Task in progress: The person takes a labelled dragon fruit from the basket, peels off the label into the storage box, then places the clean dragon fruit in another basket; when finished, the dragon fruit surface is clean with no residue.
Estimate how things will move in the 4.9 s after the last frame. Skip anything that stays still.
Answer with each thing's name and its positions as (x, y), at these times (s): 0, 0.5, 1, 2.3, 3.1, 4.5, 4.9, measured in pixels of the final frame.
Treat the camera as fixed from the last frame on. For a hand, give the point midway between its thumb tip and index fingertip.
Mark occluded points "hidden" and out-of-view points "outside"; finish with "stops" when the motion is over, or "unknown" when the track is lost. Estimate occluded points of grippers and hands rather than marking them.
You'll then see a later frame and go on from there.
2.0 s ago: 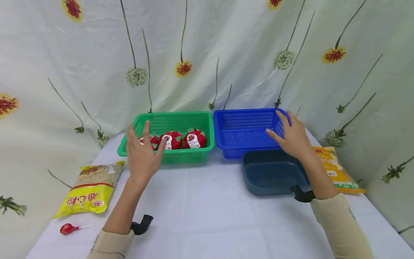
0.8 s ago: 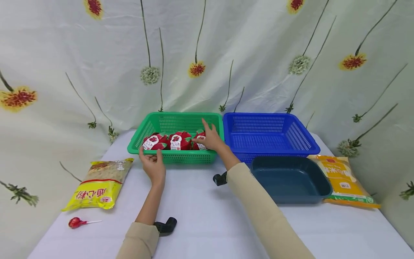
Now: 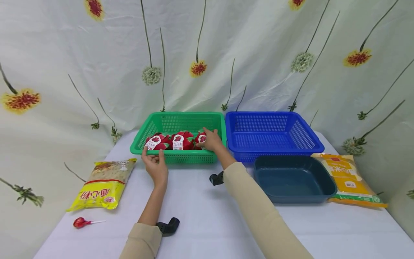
red dragon fruit: (202, 140) (201, 141) (202, 141) (206, 127) (218, 197) (212, 188) (212, 185)
white fruit label sticker: (202, 140) (202, 141) (202, 140) (210, 130) (228, 196) (223, 187) (219, 186)
left hand: (146, 148) (146, 148) (145, 147) (146, 147) (147, 147) (152, 148) (199, 178)
right hand: (192, 135) (191, 135) (191, 136) (195, 122) (207, 194) (213, 184) (212, 184)

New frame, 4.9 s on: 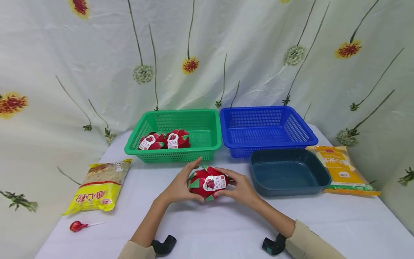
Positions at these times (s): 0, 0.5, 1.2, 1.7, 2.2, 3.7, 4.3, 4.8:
white fruit label sticker: (215, 183) (214, 182) (213, 181) (214, 181) (228, 178) (270, 176) stops
left hand: (195, 176) (200, 180) (199, 180) (200, 179) (203, 180) stops
right hand: (208, 181) (211, 173) (213, 175) (214, 177) (234, 172) (260, 172) (260, 174) (262, 171)

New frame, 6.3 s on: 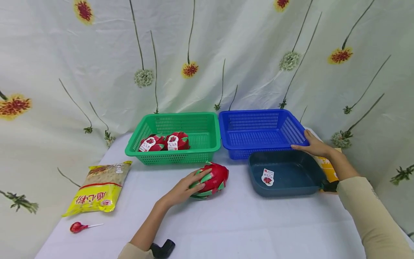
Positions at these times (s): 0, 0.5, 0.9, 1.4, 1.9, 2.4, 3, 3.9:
red dragon fruit: (211, 180) (217, 175) (235, 125) (254, 116) (256, 133) (255, 137) (259, 135) hidden
left hand: (200, 177) (202, 170) (218, 123) (243, 112) (248, 126) (248, 132) (252, 131) unknown

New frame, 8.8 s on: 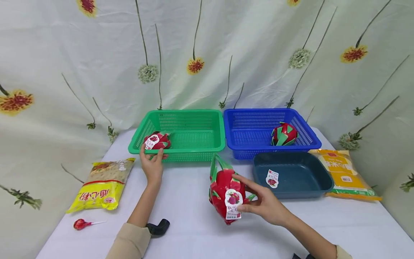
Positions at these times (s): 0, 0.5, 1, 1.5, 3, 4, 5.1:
red dragon fruit: (226, 194) (223, 201) (216, 194) (214, 187) (209, 182) (210, 185) (209, 179)
white fruit label sticker: (234, 204) (227, 204) (221, 201) (221, 192) (222, 182) (221, 183) (220, 178)
left hand: (145, 145) (145, 145) (145, 145) (145, 145) (147, 149) (202, 185) (201, 180)
right hand: (228, 190) (219, 193) (209, 189) (209, 180) (215, 180) (214, 178) (219, 171)

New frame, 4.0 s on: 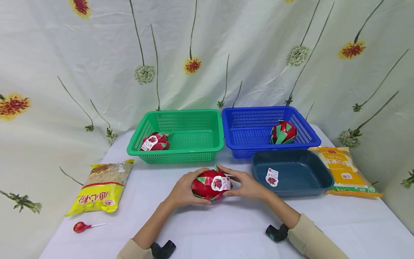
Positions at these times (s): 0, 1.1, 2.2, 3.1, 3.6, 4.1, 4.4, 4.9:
white fruit label sticker: (221, 183) (219, 178) (287, 162) (281, 175) stops
right hand: (213, 178) (218, 171) (285, 152) (271, 169) (271, 170) (270, 174) (272, 170) (296, 124)

